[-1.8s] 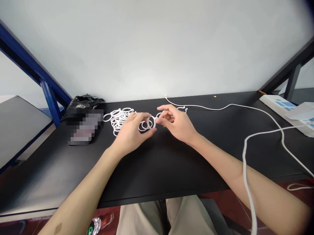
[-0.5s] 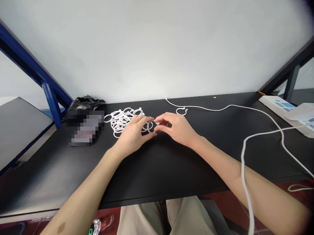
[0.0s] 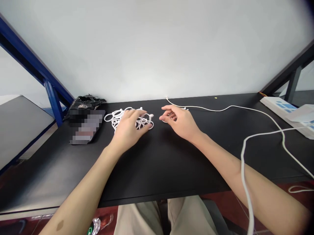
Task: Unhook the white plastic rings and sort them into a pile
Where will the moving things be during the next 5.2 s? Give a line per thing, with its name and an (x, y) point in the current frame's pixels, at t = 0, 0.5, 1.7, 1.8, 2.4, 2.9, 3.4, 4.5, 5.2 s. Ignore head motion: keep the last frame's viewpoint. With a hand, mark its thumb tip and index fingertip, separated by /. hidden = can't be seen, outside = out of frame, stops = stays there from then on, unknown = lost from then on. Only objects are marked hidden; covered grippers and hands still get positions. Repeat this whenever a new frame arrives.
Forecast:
white plastic ring: hidden (159, 120) (154, 128) (155, 128) (154, 128) (149, 125) hidden hidden hidden
white plastic ring: (183, 110) (183, 110) (183, 110) (183, 110) (183, 110) (180, 113) (149, 118) (155, 128) (151, 123)
left hand: (148, 123)/(146, 114) (150, 123)/(147, 114) (153, 134)/(154, 113) (153, 134)/(155, 113) (157, 133)/(157, 121) (142, 121)/(139, 111) (155, 122)/(156, 118) (161, 134)/(159, 121) (136, 117)/(129, 108)
right hand: (161, 118)/(162, 113) (162, 124)/(163, 125) (156, 122)/(153, 120) (155, 123)/(154, 121) (155, 122)/(156, 122) (179, 115)/(180, 117) (156, 124)/(153, 124) (157, 121)/(159, 126) (157, 123)/(155, 122)

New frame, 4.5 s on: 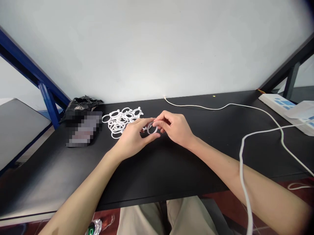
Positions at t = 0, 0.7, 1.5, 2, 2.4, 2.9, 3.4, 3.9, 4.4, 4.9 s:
left hand: (159, 134)/(156, 121) (134, 117)/(126, 109) (141, 117)/(132, 108) (136, 115)/(131, 111) (131, 114)/(129, 110) (146, 121)/(138, 108) (149, 121)/(143, 114) (147, 123)/(146, 116) (139, 116)/(138, 116) (145, 119)/(145, 119)
right hand: (154, 121)/(157, 126) (154, 123)/(153, 122) (152, 128)/(152, 130) (152, 129)/(151, 131) (152, 130)/(151, 131) (152, 131)/(152, 132) (153, 131)/(153, 132) (153, 131)/(153, 133) (153, 131)/(153, 133) (152, 126)/(152, 122)

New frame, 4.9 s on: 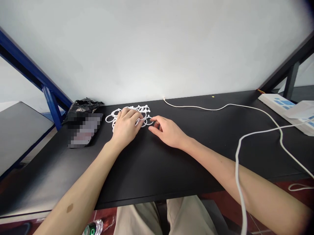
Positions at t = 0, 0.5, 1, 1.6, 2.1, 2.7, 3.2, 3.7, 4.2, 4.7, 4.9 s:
white plastic ring: (142, 122) (148, 122) (146, 130) (150, 124) (168, 118) stops
white plastic ring: hidden hidden hidden hidden hidden (150, 130) (161, 119) (167, 119) (167, 119) hidden hidden
white plastic ring: (149, 121) (149, 121) (149, 121) (149, 121) (149, 121) (149, 121) (149, 121) (147, 134) (148, 130) (166, 119) (161, 119)
white plastic ring: hidden hidden hidden hidden hidden hidden hidden hidden hidden (137, 120) (145, 120)
left hand: (143, 120)/(143, 120) (151, 124)/(150, 122) (144, 123)/(146, 115) (145, 120)/(141, 112) (147, 127)/(147, 128) (147, 125)/(147, 116) (148, 125)/(148, 120) (147, 129)/(148, 127) (147, 124)/(144, 112) (140, 121)/(138, 122) (145, 121)/(144, 123)
right hand: (150, 127)/(150, 123) (154, 121)/(158, 129) (151, 130)/(159, 136) (153, 125)/(158, 130) (166, 113)/(169, 115) (154, 128)/(160, 133) (165, 118)/(168, 125) (158, 123)/(163, 127) (153, 129)/(158, 135) (167, 115)/(171, 121) (164, 113)/(168, 119)

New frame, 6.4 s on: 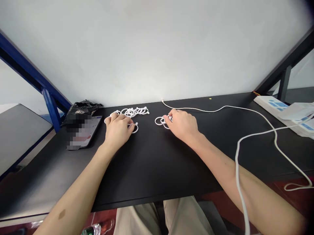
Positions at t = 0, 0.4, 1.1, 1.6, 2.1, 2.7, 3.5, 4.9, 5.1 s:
white plastic ring: (133, 129) (146, 129) (147, 128) (166, 122) hidden hidden hidden hidden hidden
white plastic ring: hidden (138, 126) (138, 126) (140, 128) (148, 132) (153, 122) hidden hidden hidden
white plastic ring: hidden hidden hidden hidden hidden hidden hidden (143, 127) (158, 122)
left hand: (134, 123)/(132, 126) (146, 122)/(144, 126) (146, 123)/(143, 118) (140, 125)/(138, 127) (146, 126)/(146, 127) (136, 120)/(133, 120) (144, 127)/(140, 128) (140, 121)/(136, 122) (139, 130)/(139, 128)
right hand: (166, 116)/(170, 119) (147, 132)/(152, 135) (152, 129)/(157, 134) (169, 114)/(174, 119) (150, 128)/(156, 135) (159, 121)/(163, 128) (149, 130)/(155, 136) (151, 126)/(156, 134) (161, 119)/(164, 127)

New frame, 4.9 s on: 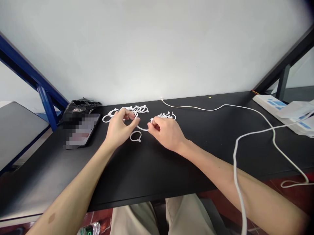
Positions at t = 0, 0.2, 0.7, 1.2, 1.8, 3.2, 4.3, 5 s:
white plastic ring: (143, 125) (158, 120) hidden hidden hidden hidden hidden hidden
white plastic ring: (135, 136) (135, 136) (143, 127) (143, 124) (160, 120) hidden hidden hidden
white plastic ring: hidden hidden hidden hidden (125, 128) (143, 130) (158, 121) hidden
white plastic ring: hidden hidden hidden hidden hidden hidden (146, 125) (154, 121)
left hand: (140, 119)/(136, 120) (139, 128)/(139, 126) (140, 126)/(140, 125) (141, 120)/(136, 115) (123, 125)/(123, 125) (140, 124)/(138, 114) (141, 123)/(140, 126) (130, 122)/(129, 122)
right hand: (151, 124)/(156, 132) (161, 118)/(164, 125) (151, 121)/(159, 126) (151, 123)/(157, 131) (158, 117)/(161, 120) (144, 128)/(151, 135) (155, 117)/(161, 122) (159, 119)/(163, 127)

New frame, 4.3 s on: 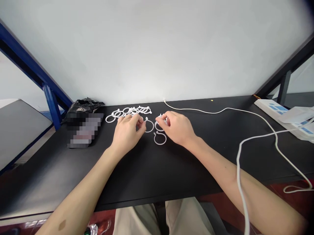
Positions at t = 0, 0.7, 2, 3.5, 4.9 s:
white plastic ring: (148, 126) (157, 123) hidden hidden hidden
white plastic ring: (122, 138) (122, 138) (161, 123) hidden hidden
white plastic ring: (138, 120) (138, 120) (138, 120) (160, 122) hidden
white plastic ring: hidden hidden hidden (131, 117) (148, 125)
left hand: (143, 124)/(142, 127) (133, 123)/(132, 123) (141, 124)/(140, 121) (136, 121)/(134, 118) (141, 119)/(136, 114)
right hand: (157, 119)/(163, 123) (162, 121)/(165, 128) (162, 121)/(167, 128) (161, 122)/(165, 128) (155, 126)/(160, 133)

